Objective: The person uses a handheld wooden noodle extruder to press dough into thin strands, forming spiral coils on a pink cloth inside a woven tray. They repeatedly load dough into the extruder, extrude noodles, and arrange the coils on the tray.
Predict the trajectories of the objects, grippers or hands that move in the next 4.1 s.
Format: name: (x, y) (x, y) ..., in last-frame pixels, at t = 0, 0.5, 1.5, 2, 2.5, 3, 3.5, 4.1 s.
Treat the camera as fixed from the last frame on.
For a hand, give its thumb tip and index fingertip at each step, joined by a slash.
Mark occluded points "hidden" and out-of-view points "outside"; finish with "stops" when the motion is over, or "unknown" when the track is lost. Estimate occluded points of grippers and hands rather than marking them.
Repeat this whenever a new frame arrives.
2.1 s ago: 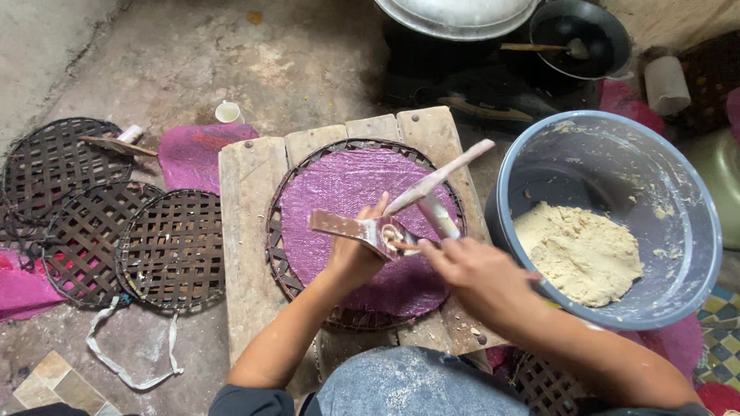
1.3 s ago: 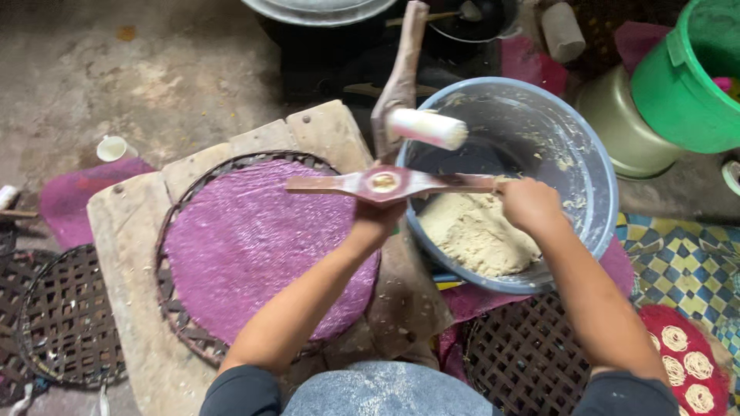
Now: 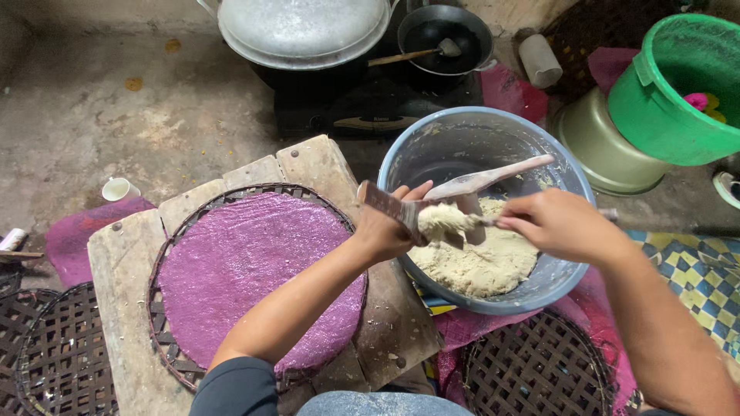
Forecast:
wooden noodle extruder: (428, 214) (418, 206) (446, 202) (436, 168) (424, 211) (300, 350) (341, 304) (362, 259)
long narrow dough spatula: (509, 221) (517, 224) (528, 236) (462, 229) (464, 243) (467, 261) stops
round woven tray lined with pink cloth: (258, 289) (258, 289) (258, 289) (258, 289) (258, 289) (258, 289) (258, 289) (289, 250)
left hand: (428, 236)/(428, 183) (422, 230)/(423, 187) (448, 218)/(450, 172) (431, 194)/(405, 131) (400, 256)/(407, 244) (324, 354)/(316, 332) (319, 331)/(318, 298) (190, 234)/(181, 225)
right hand: (500, 229)/(495, 226) (516, 230)/(516, 229) (477, 226)/(468, 217) (464, 241)/(465, 221) (473, 223)/(476, 165) (319, 369)/(308, 351) (393, 365)/(369, 321) (376, 327)/(365, 296)

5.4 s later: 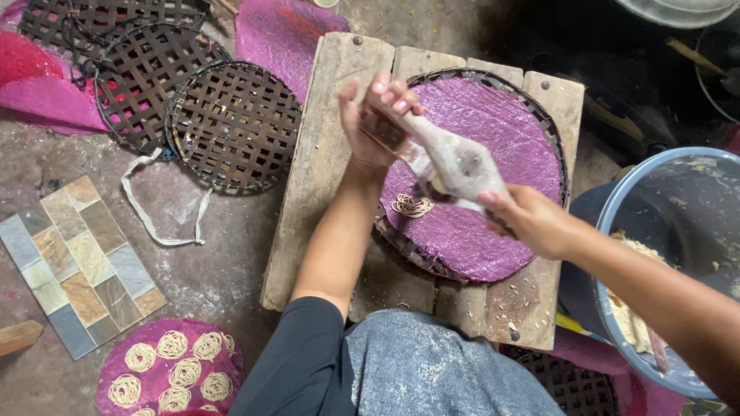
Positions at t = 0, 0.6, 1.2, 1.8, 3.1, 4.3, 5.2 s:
wooden noodle extruder: (449, 165) (455, 162) (464, 161) (436, 126) (473, 86) (446, 154) (438, 146)
round woven tray lined with pink cloth: (468, 176) (468, 176) (468, 176) (468, 176) (465, 184) (477, 190) (477, 190)
left hand: (355, 84)/(376, 99) (370, 83)/(412, 90) (368, 110)/(409, 102) (335, 48)/(366, 66) (401, 115)/(409, 102) (334, 82)/(372, 104) (337, 94)/(367, 108)
right hand: (486, 194)/(496, 229) (490, 186)/(486, 208) (508, 182)/(493, 217) (474, 141)/(475, 178) (504, 119)/(488, 119) (483, 170)/(481, 203) (469, 160)/(471, 166)

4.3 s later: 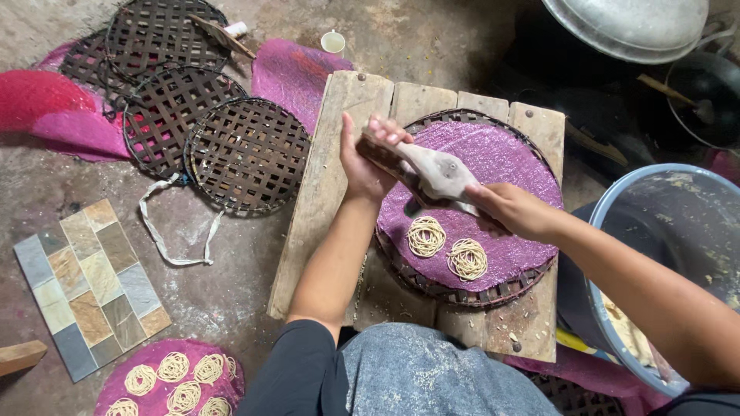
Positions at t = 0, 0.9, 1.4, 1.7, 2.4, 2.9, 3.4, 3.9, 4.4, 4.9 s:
wooden noodle extruder: (437, 173) (430, 168) (437, 162) (448, 148) (446, 138) (453, 130) (461, 130) (510, 129) (544, 287) (536, 272)
left hand: (339, 112)/(371, 130) (341, 123)/(367, 135) (391, 152)/(405, 162) (394, 148)/(396, 130) (382, 77)/(387, 96) (387, 73)/(394, 91) (409, 104)/(431, 130) (396, 143)/(397, 121) (297, 259)/(271, 235) (272, 250)/(260, 240)
right hand: (470, 188)/(471, 219) (458, 179)/(461, 187) (465, 178)/(463, 175) (479, 168)/(469, 177) (471, 146)/(470, 157) (480, 139)/(482, 147) (491, 144)/(487, 161) (540, 168)/(513, 174) (527, 303)/(528, 292) (538, 260)/(542, 245)

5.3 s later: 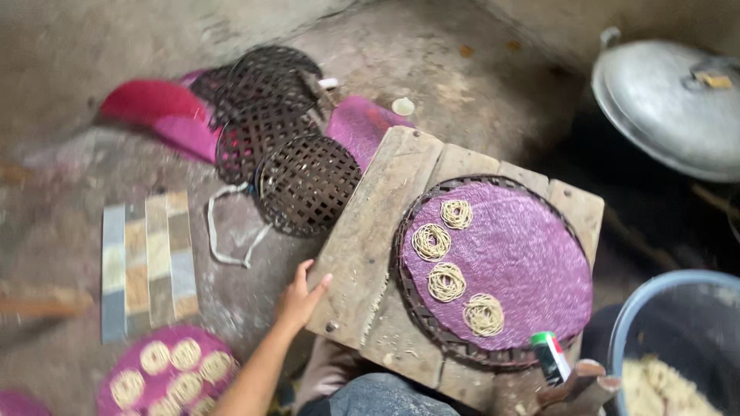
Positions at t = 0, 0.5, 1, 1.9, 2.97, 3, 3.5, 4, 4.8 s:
wooden noodle extruder: (575, 387) (566, 389) (565, 406) (536, 374) (406, 305) (412, 305) (415, 304) (621, 335) (662, 333)
round woven tray lined with pink cloth: (493, 272) (493, 272) (490, 281) (460, 280) (437, 282) stops
left hand: (326, 280)/(308, 263) (313, 313)/(294, 303) (398, 221)/(398, 205) (409, 371)/(416, 344) (356, 318)/(388, 308) (369, 319)/(394, 312) (411, 340)/(417, 343) (608, 366)/(606, 356) (663, 353)/(681, 315)
right hand: (547, 370)/(567, 355) (549, 412)/(574, 397) outside/(571, 402) outside/(547, 392) (520, 302)/(522, 294) (522, 295)/(518, 290) outside outside outside

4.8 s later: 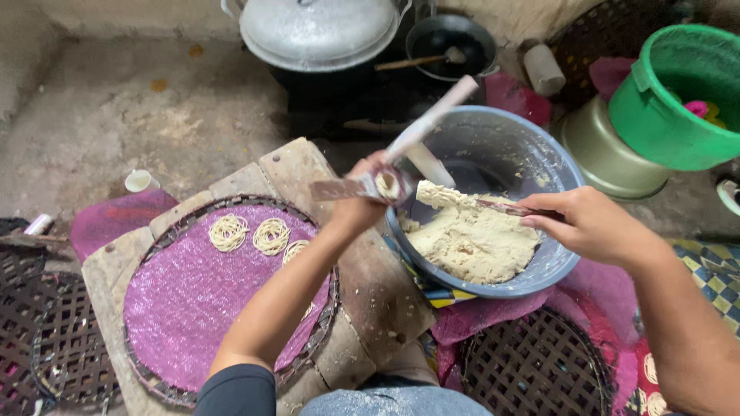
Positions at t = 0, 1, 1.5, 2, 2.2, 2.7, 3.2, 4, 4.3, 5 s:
wooden noodle extruder: (391, 179) (392, 186) (399, 180) (436, 217) (414, 198) (436, 205) (426, 196) (432, 194) (426, 191) (413, 153)
long narrow dough spatula: (515, 209) (450, 232) (525, 215) (509, 223) (530, 208) (501, 211) (516, 209) (518, 194) (520, 209) (465, 197)
left hand: (402, 190)/(388, 159) (405, 195)/(393, 177) (406, 187)/(399, 155) (446, 242)/(445, 223) (433, 220)/(430, 203) (443, 227)/(441, 195) (439, 214)/(431, 174) (437, 206)/(430, 162) (437, 203)/(425, 169) (412, 171)/(381, 117)
right hand: (522, 224)/(512, 209) (450, 234)/(436, 230) (529, 224)/(509, 217) (477, 230)/(469, 221) (526, 216)/(511, 206) (478, 217)/(461, 207) (480, 209)/(470, 202) (524, 203)/(518, 202) (504, 209)/(489, 199) (462, 206)/(455, 185)

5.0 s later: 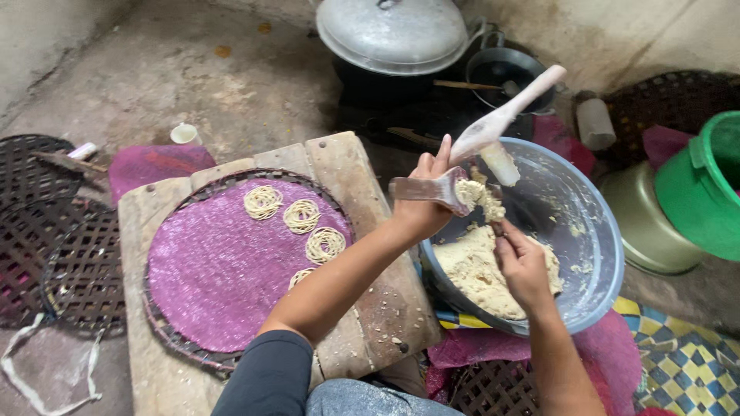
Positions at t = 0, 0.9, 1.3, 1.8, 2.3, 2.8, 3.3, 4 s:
wooden noodle extruder: (462, 179) (317, 292) (252, 364) (273, 293) (270, 268) (269, 264) (292, 249) (252, 273)
long narrow dough spatula: (503, 235) (467, 296) stops
left hand: (456, 196)/(441, 136) (318, 337)/(320, 296) (298, 363)/(294, 344) (105, 321)/(166, 233) (149, 250)/(173, 250) (148, 245)/(177, 245) (216, 235)/(261, 231) (103, 268)/(158, 231)
right hand: (497, 243)/(493, 220) (362, 247)/(359, 183) (263, 378)/(232, 354) (348, 267)/(343, 310) (315, 264)/(341, 289) (307, 259)/(335, 286) (318, 247)/(338, 266) (304, 248)/(320, 282)

